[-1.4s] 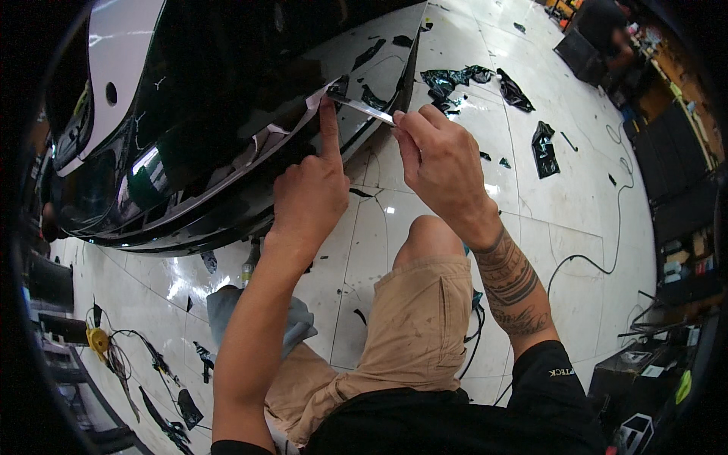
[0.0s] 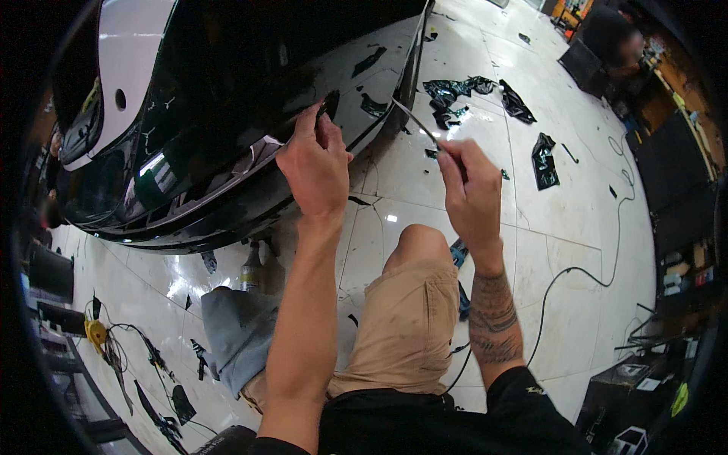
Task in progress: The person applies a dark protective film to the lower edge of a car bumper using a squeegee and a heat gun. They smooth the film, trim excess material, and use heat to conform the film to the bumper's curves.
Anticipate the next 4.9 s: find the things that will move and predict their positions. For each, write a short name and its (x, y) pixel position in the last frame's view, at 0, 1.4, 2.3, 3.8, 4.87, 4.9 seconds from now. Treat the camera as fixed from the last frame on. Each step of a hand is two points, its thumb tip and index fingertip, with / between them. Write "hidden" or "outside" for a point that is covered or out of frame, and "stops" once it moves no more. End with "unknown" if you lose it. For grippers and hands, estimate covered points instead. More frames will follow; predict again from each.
slim metal utility knife: (423, 129) (434, 193) (384, 252) hidden hidden hidden
blue Makita heat gun: (460, 271) (460, 271) (460, 271) (455, 262) (568, 171) (574, 177)
grey microfiber cloth: (239, 336) (239, 336) (239, 336) (244, 343) (191, 309) (192, 307)
left hand: (333, 117)/(327, 101) (321, 111)/(316, 117) (392, 247)/(394, 253) (260, 370)/(251, 358) (225, 335)/(225, 302) (230, 336)/(228, 302)
right hand: (442, 154)/(441, 149) (448, 211)/(443, 209) (409, 259)/(406, 255) (443, 287)/(459, 281) (610, 294)/(546, 223) (617, 280)/(554, 228)

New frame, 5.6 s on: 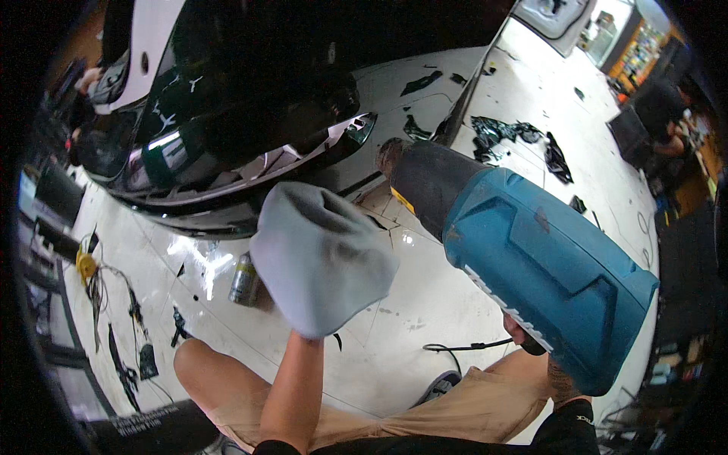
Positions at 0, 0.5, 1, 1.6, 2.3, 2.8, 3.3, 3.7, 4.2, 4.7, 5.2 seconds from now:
blue Makita heat gun: (529, 262) (524, 254) (482, 323) (439, 336) (509, 242) (506, 231) (500, 232) (495, 235) (490, 237) stops
grey microfiber cloth: hidden hidden hidden hidden hidden (383, 168) (371, 167) (363, 180) (361, 189) (377, 194) (340, 211)
right hand: (534, 266)/(474, 269) (552, 314)/(509, 287) (527, 350)/(512, 307) (491, 368)/(474, 318) (520, 292)/(518, 267) (505, 267)/(497, 255) (500, 268)/(491, 259) (499, 270)/(488, 261) (493, 272)/(484, 265) stops

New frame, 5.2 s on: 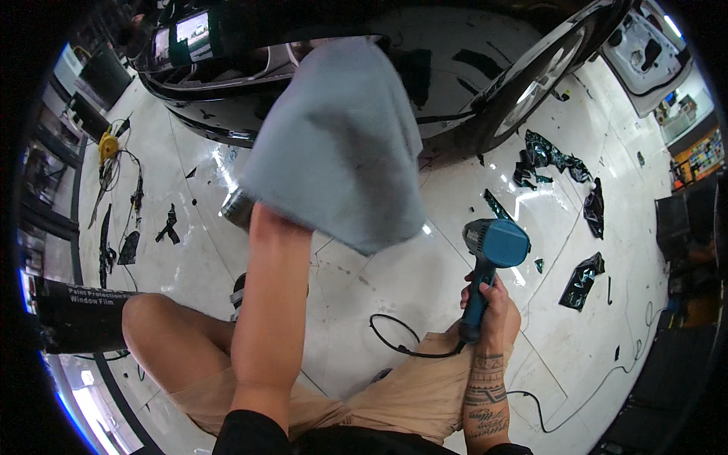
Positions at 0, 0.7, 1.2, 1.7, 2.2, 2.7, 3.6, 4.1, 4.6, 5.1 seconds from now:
blue Makita heat gun: (496, 247) (429, 294) (374, 256) (367, 252) (392, 262) (504, 249) (411, 246) (393, 263) (381, 269) (221, 258)
grey microfiber cloth: (341, 146) (300, 202) (312, 185) (310, 170) (331, 153) (386, 138) (315, 163) (221, 191) (146, 129) (134, 99)
left hand: (318, 124)/(312, 104) (305, 213)/(291, 181) (316, 209)/(303, 180) (325, 199)/(315, 171) (358, 173)/(349, 148) (406, 149)/(399, 126) (302, 150)/(302, 127) (217, 165)/(209, 145) (139, 96)/(137, 93) (142, 67)/(143, 57)
right hand: (482, 285)/(476, 275) (427, 342)/(444, 298) (394, 327)/(400, 261) (393, 326)/(400, 252) (417, 343)/(425, 269) (493, 293)/(490, 279) (428, 276)/(433, 257) (412, 295)/(417, 272) (397, 309)/(406, 279) (220, 308)/(248, 271)

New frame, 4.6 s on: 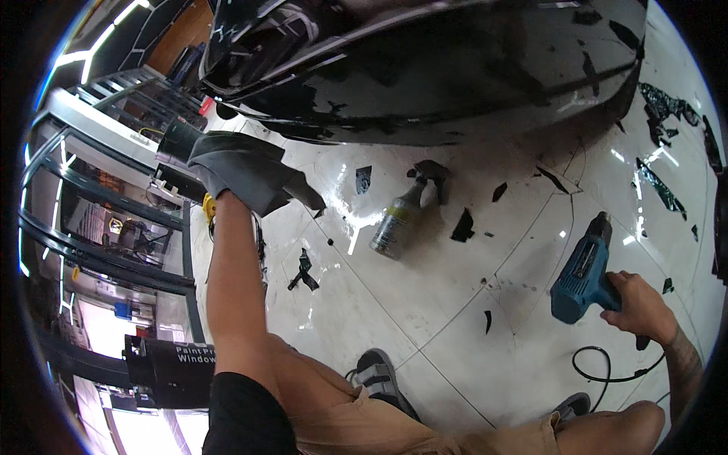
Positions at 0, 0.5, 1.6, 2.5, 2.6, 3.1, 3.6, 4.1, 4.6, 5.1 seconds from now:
blue Makita heat gun: (584, 276) (416, 312) (292, 188) (314, 247) (326, 262) (339, 275) (349, 274) (364, 278) (374, 286) (451, 278)
grey microfiber cloth: (248, 171) (231, 141) (255, 107) (243, 101) (243, 100) (245, 100) (262, 104) (276, 107) (259, 103) (294, 123)
left hand: (227, 136)/(224, 134) (220, 104)/(217, 95) (235, 98)/(235, 91) (222, 92)/(223, 84) (222, 91)/(223, 83) (225, 87)/(226, 79) (240, 85)/(240, 81) (260, 98)/(258, 91) (243, 85)/(243, 76) (289, 91)/(286, 83)
right hand: (608, 320)/(611, 282) (423, 387)/(454, 321) (234, 239)/(263, 210) (279, 270)/(301, 240) (303, 293)/(317, 254) (329, 319)/(335, 270) (338, 321)/(352, 275) (350, 328)/(366, 284) (360, 336)/(375, 295) (450, 326)/(465, 285)

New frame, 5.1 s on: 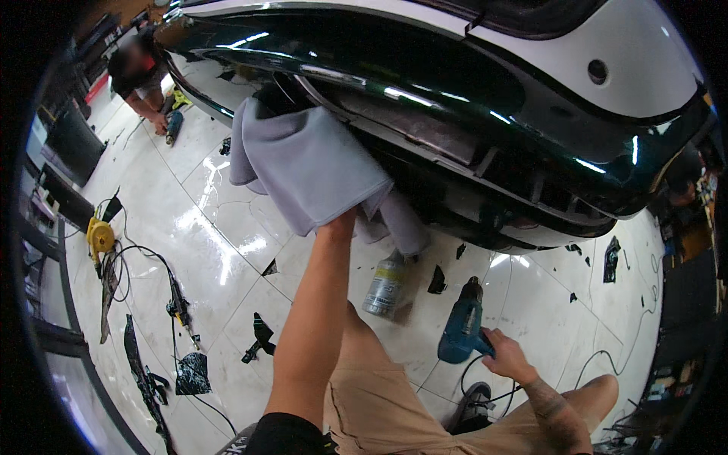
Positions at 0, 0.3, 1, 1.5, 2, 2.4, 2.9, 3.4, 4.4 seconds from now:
slim metal utility knife: hidden hidden hidden hidden (362, 147) (339, 124) (331, 120) stops
grey microfiber cloth: (313, 168) (203, 286) (332, 370) stops
left hand: (360, 137)/(342, 117) (335, 230)/(320, 198) (222, 144)/(224, 101) (295, 87)/(282, 29) (288, 135)/(266, 38) (303, 123)/(267, 34) (310, 111)/(269, 33) (309, 111)/(269, 34) (306, 117)/(269, 36)
right hand: (484, 359)/(485, 329) (472, 349)/(473, 325) outside/(543, 446) (551, 324)/(530, 314) (401, 194)/(395, 181) (361, 165)/(364, 150) (346, 158)/(350, 139) (343, 157)/(347, 138) (353, 164)/(360, 158)

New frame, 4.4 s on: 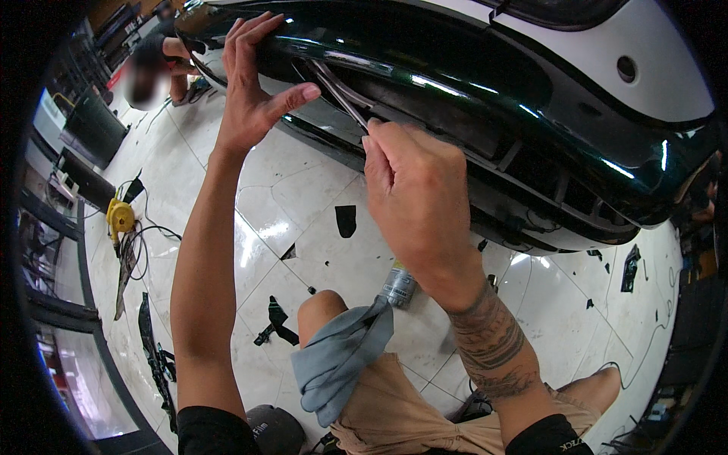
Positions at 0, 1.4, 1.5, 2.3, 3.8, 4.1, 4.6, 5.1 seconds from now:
slim metal utility knife: (346, 104) (361, 115) (361, 114) (386, 116) (449, 128) (441, 128) (449, 131) (443, 148)
left hand: (322, 103)/(283, 22) (316, 114)/(278, 30) (316, 114)/(278, 30) (316, 103)/(281, 21) (275, 85)/(276, 80) (276, 82)/(288, 74) (276, 87)/(269, 78) (277, 73)/(276, 79)
right hand: (367, 151)/(374, 145) (397, 152)/(398, 149) (398, 153)/(399, 148) (425, 158)/(430, 155) (472, 177)/(473, 176) (464, 180)/(464, 169) (469, 177)/(471, 172) (470, 180)/(469, 176)

